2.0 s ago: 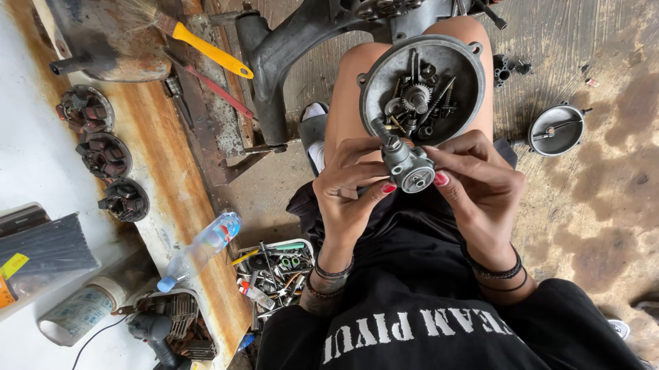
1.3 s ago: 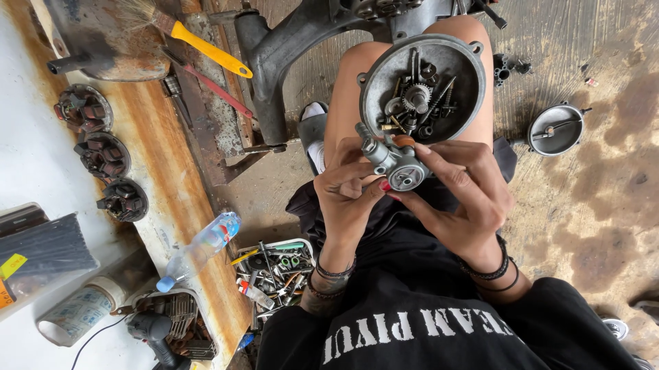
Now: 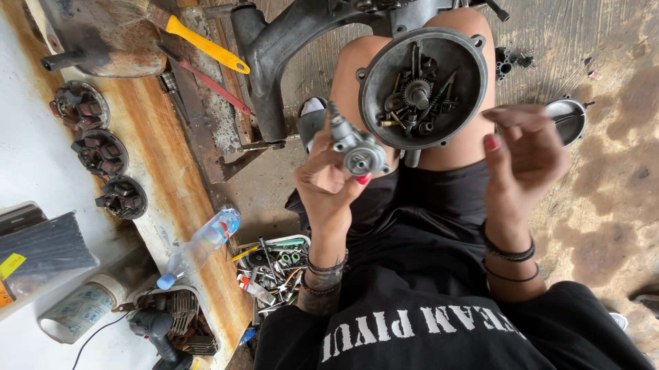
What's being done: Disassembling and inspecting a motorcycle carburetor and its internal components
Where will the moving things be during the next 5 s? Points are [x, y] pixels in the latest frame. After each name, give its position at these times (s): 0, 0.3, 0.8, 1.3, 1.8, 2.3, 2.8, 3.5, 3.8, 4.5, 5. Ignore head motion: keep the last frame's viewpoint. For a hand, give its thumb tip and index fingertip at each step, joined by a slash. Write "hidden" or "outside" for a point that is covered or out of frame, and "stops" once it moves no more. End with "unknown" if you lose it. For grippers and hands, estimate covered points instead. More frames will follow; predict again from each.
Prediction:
gray metal carburetor body: [357, 151] [344, 147] [353, 149] [354, 155] [353, 154] [364, 150] [378, 151] [384, 160] [390, 168] [392, 171] [383, 173]
small round metal cap: hidden hidden hidden hidden hidden [436, 113] [386, 163] [394, 176] [398, 184] [401, 188] [391, 188]
left hand: [367, 173]/[361, 163] [357, 161]/[347, 164] [363, 167]/[351, 161] [362, 174]/[354, 164] [359, 175]/[352, 167] [368, 173]/[362, 158] [384, 177]/[375, 164] [386, 186]/[377, 170] [388, 194]/[383, 179] [391, 197]/[386, 184] [388, 203]/[380, 181]
right hand: [490, 135]/[497, 121] [524, 120]/[524, 112] [419, 120]/[419, 103] [394, 96]/[396, 98] [387, 96]/[393, 94] [447, 121]/[459, 118] [382, 185]/[396, 174] [387, 192]/[400, 161] [391, 201]/[401, 163] [394, 203]/[400, 168] [391, 207]/[390, 169]

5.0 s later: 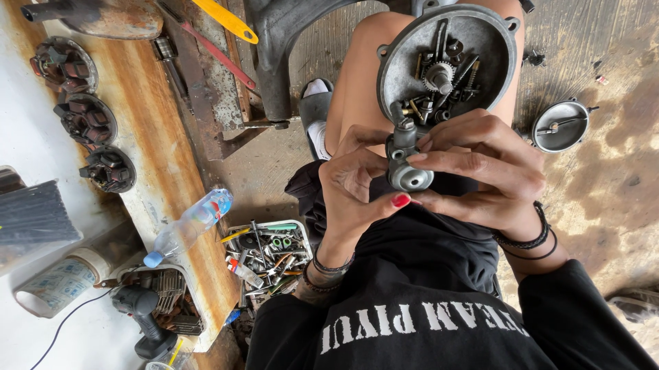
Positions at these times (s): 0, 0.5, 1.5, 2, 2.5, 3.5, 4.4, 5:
gray metal carburetor body: [406, 160] [385, 144] [373, 149] [372, 149] [374, 154] [369, 150] [360, 149] [358, 141]
small round metal cap: [413, 178] [388, 153] [374, 162] [372, 162] [373, 166] [369, 162] [360, 162] [359, 149]
left hand: [408, 193]/[398, 169] [384, 163]/[378, 159] [369, 169]/[368, 158] [368, 171]/[364, 161] [370, 180]/[371, 158] [368, 173]/[370, 152] [378, 181]/[364, 157] [370, 164]/[366, 152]
right hand: [413, 197]/[416, 156] [512, 124]/[514, 99] [487, 102]/[485, 95] [439, 120]/[441, 104] [413, 121]/[414, 106] [403, 119]/[406, 98] [398, 118]/[396, 111] [483, 120]/[486, 119]

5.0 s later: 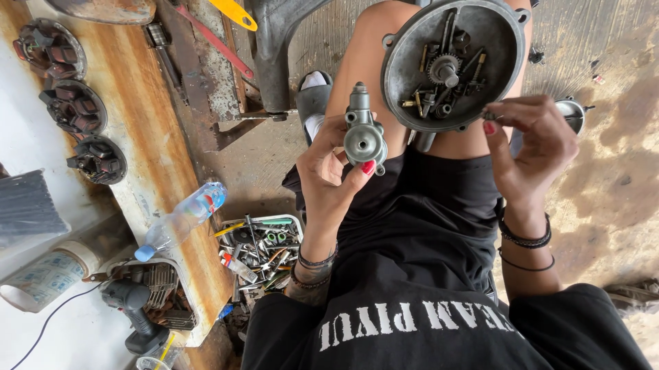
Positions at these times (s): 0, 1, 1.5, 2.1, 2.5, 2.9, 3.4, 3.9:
gray metal carburetor body: [362, 135] [431, 156] [406, 148] [372, 140] stops
small round metal cap: [364, 143] [445, 170] [410, 157] [372, 149] stops
short slotted screw: [489, 115] [455, 177] [413, 159] [373, 150] stops
left hand: [374, 158]/[370, 146] [429, 184]/[417, 174] [403, 176]/[396, 160] [380, 166]/[373, 158] [379, 166]/[377, 157] [375, 166]/[374, 157] [375, 170]/[373, 162] [374, 168]/[368, 164]
right hand: [489, 116]/[491, 114] [464, 178]/[470, 172] [501, 131]/[511, 126] [443, 112]/[450, 109] [482, 76]/[488, 74] [474, 101]/[466, 98] [466, 111]/[449, 108] [460, 113]/[444, 108]

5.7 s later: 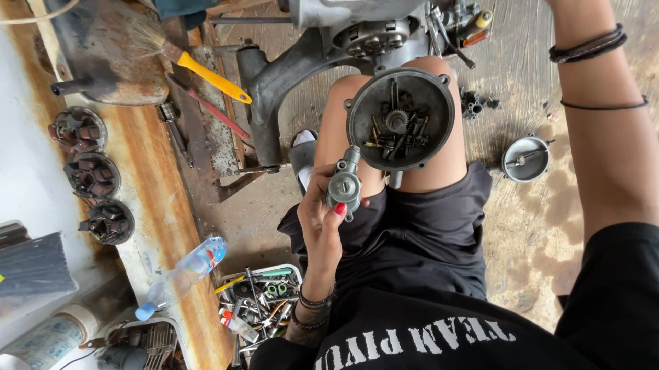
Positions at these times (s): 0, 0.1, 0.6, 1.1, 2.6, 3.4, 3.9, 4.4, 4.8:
gray metal carburetor body: [345, 183] [343, 185] [339, 242] [356, 327] [363, 326] [357, 321] [350, 315] [355, 313] [360, 318]
small round metal cap: [344, 187] [343, 190] [351, 250] [371, 337] [377, 336] [370, 329] [361, 321] [367, 320] [371, 325]
short slotted screw: [345, 187] [344, 190] [360, 254] [383, 342] [390, 344] [382, 335] [370, 325] [377, 325] [381, 330]
yellow and black handled screwdriver: hidden hidden [531, 191] [574, 237] hidden hidden [516, 310] [512, 314] [493, 310]
left hand: [343, 200]/[350, 194] [335, 203]/[347, 198] [325, 267]/[334, 242] [348, 369]/[344, 313] [357, 363]/[355, 321] [343, 356]/[350, 313] [326, 348]/[342, 305] [335, 345]/[348, 304] [340, 357]/[355, 307]

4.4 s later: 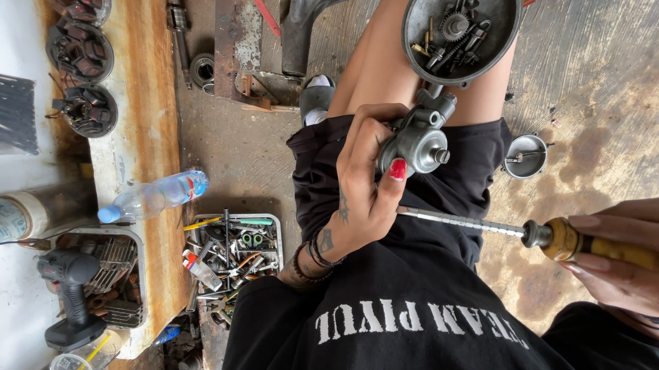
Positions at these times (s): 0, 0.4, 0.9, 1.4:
yellow and black handled screwdriver: [535, 234] [530, 212] [524, 197] [510, 212]
right hand: [569, 258]/[579, 256] [590, 207]/[584, 186] [579, 190]/[576, 178] [537, 222]/[548, 245]

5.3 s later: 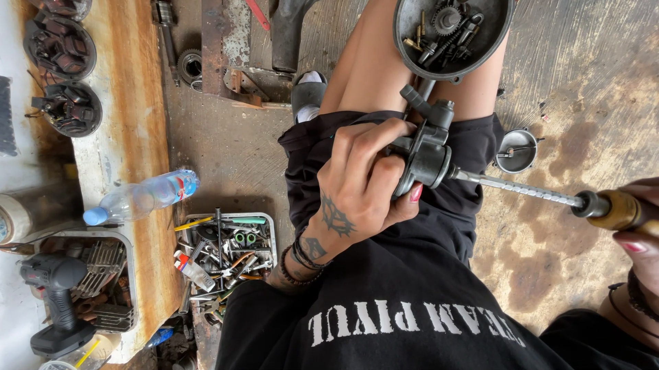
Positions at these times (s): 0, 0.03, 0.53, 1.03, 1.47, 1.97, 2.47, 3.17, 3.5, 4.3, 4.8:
yellow and black handled screwdriver: [587, 203] [587, 202] [586, 203] [576, 206] [575, 200] [569, 199] [569, 200] [572, 202] [572, 200] [557, 198] [555, 200]
right hand: [622, 229]/[614, 194] [630, 227]/[614, 191] [606, 226]/[604, 190] [636, 242]/[600, 191] [630, 226]/[597, 183] [592, 230]/[606, 194] [584, 223]/[594, 199] [622, 237]/[592, 197] [623, 222]/[598, 188] [587, 226]/[575, 198] [595, 221]/[585, 186]

